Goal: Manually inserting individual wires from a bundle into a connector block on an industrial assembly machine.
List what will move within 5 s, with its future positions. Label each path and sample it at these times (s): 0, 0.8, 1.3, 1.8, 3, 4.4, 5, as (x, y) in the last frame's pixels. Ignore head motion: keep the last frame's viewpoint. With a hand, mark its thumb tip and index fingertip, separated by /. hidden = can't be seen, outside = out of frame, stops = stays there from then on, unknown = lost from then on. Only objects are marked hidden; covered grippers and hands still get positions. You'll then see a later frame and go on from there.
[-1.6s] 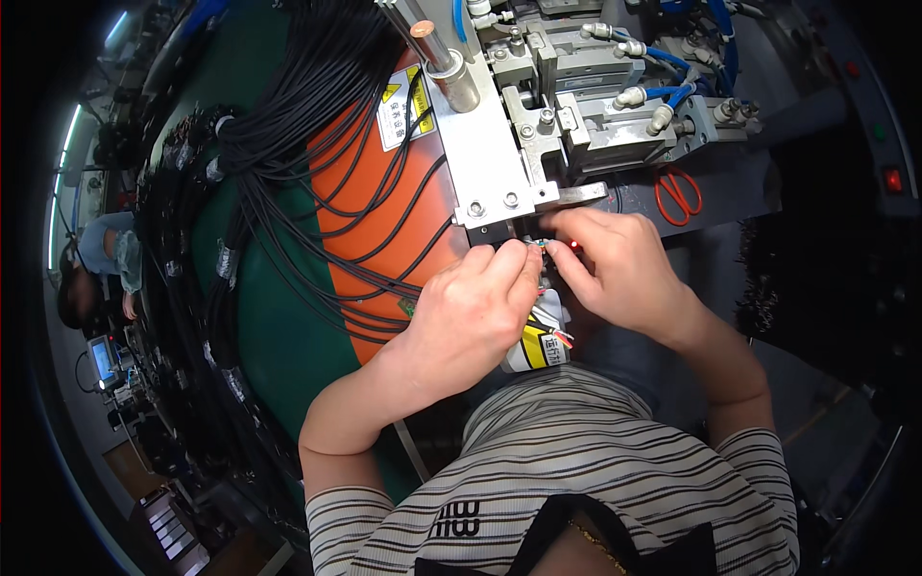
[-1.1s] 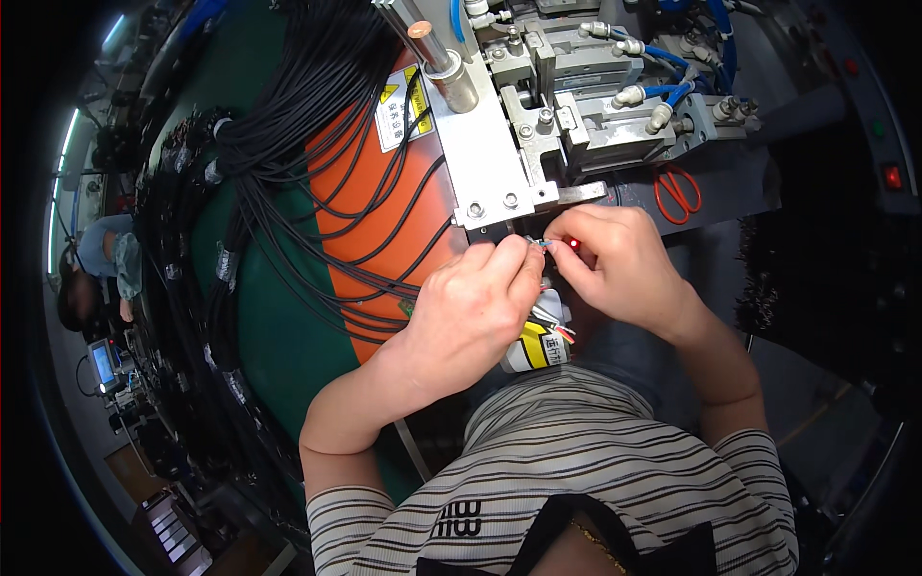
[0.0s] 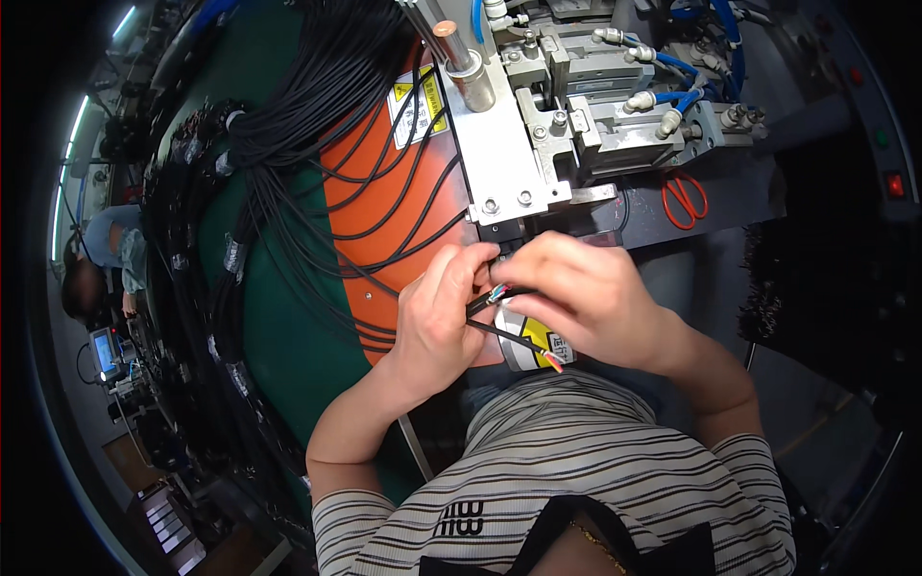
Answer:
black cable with colored wire ends: (487, 295) (549, 262) (547, 264) (546, 263) (535, 260) (544, 245) (539, 246)
black cable with colored wire ends: (483, 305) (558, 301) (556, 294) (540, 300) hidden (555, 292) (536, 284)
black cable with colored wire ends: (542, 351) (562, 357) (562, 355) (554, 357) (500, 271) (565, 344) (546, 362)
left hand: (488, 287)/(494, 255) (528, 299)/(539, 266) (530, 298)/(536, 260) (539, 297)/(537, 278) (516, 285)/(520, 302) (519, 302)/(546, 250) (485, 297)/(511, 259)
right hand: (527, 294)/(518, 266) (558, 247)/(547, 252) (554, 256)/(547, 248) (561, 263)/(545, 238) (560, 261)/(536, 248) (567, 258)/(573, 255) (559, 247)/(563, 243)

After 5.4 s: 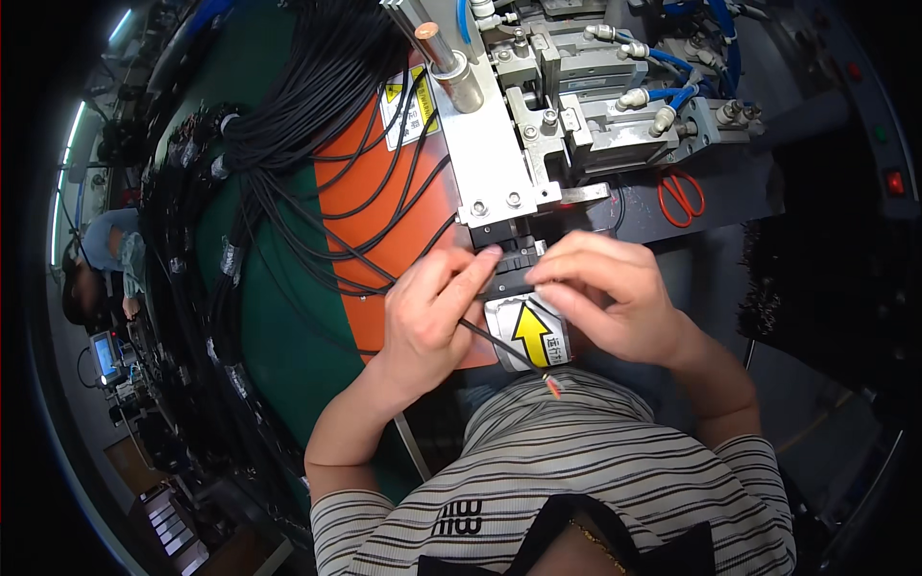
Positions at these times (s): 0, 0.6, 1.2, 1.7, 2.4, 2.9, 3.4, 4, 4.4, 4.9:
black cable with colored wire ends: (519, 288) (541, 266) (548, 269) (547, 267) (539, 263) (538, 265) (536, 248) stops
black cable with colored wire ends: (542, 373) (557, 369) (559, 365) (559, 351) (499, 333) (485, 301) (561, 319) (565, 339) (572, 332) (550, 345)
left hand: (481, 289)/(495, 255) (525, 289)/(526, 274) (533, 289)/(532, 273) (534, 280)/(533, 275) (530, 282)/(527, 281) (526, 289)/(519, 302) (498, 286)/(526, 248) (504, 300)/(540, 251) (520, 295)/(534, 255) (479, 296)/(507, 266)
right hand: (549, 288)/(536, 256) (559, 247)/(565, 254) (555, 248)/(535, 254) (548, 275)/(536, 265) (558, 262)/(531, 257) (553, 264)/(538, 254) (560, 253)/(565, 252) (555, 255)/(564, 253) (558, 252)/(568, 253) (557, 242)/(560, 238)

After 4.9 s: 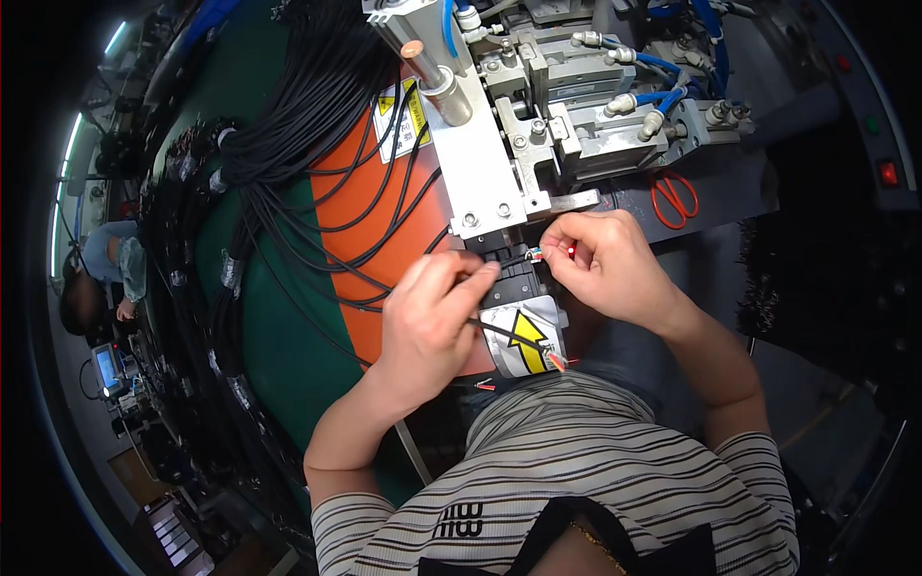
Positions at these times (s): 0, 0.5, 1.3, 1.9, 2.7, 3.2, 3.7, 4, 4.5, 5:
black cable with colored wire ends: (546, 351) (465, 445) (522, 350) (544, 358) (496, 328) (549, 347) (556, 336) (560, 342) (562, 321) (505, 339)
black cable with colored wire ends: (478, 384) (471, 383) (534, 270) (529, 272) (533, 272) (530, 256) (531, 257) (529, 258) (529, 252) hidden
left hand: (475, 306)/(501, 276) (457, 393)/(450, 374) (516, 290)/(511, 273) (528, 292)/(525, 284) (519, 289)/(524, 293) (511, 285)/(519, 264) (500, 302)/(518, 258) (510, 306)/(529, 265) (504, 295)/(527, 257) (440, 282)/(442, 268)
right hand: (550, 250)/(553, 246) (540, 279)/(543, 266) (549, 263)/(534, 255) (545, 290)/(529, 247) (550, 270)/(526, 260) (551, 264)/(557, 260) (550, 263)/(555, 259) (549, 265)/(553, 258) (546, 250)/(547, 246) (553, 313)/(540, 283)

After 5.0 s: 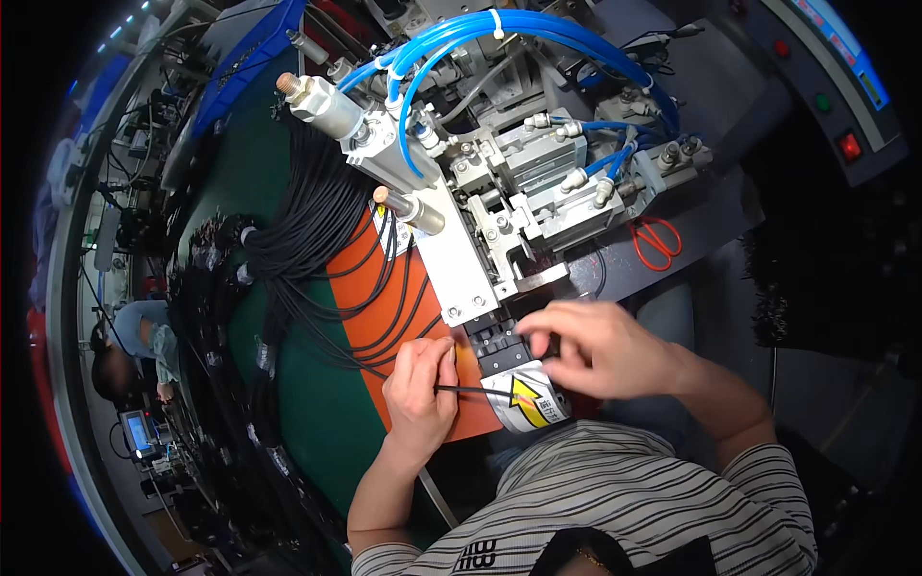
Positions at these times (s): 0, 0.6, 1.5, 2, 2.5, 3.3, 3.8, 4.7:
black cable with colored wire ends: (510, 395) (515, 341) (524, 334) (516, 335) (520, 328) (519, 322) stops
left hand: (449, 352)/(448, 340) (498, 360)/(502, 345) (520, 352)/(514, 342) (510, 346)/(506, 339) (514, 342)/(511, 334) (501, 363)/(506, 324) (500, 363)/(507, 325) unknown
right hand: (547, 368)/(532, 343) (524, 340)/(513, 331) (531, 338)/(512, 320) (537, 333)/(512, 319) (535, 332)/(514, 322) (541, 326)/(544, 322) stops

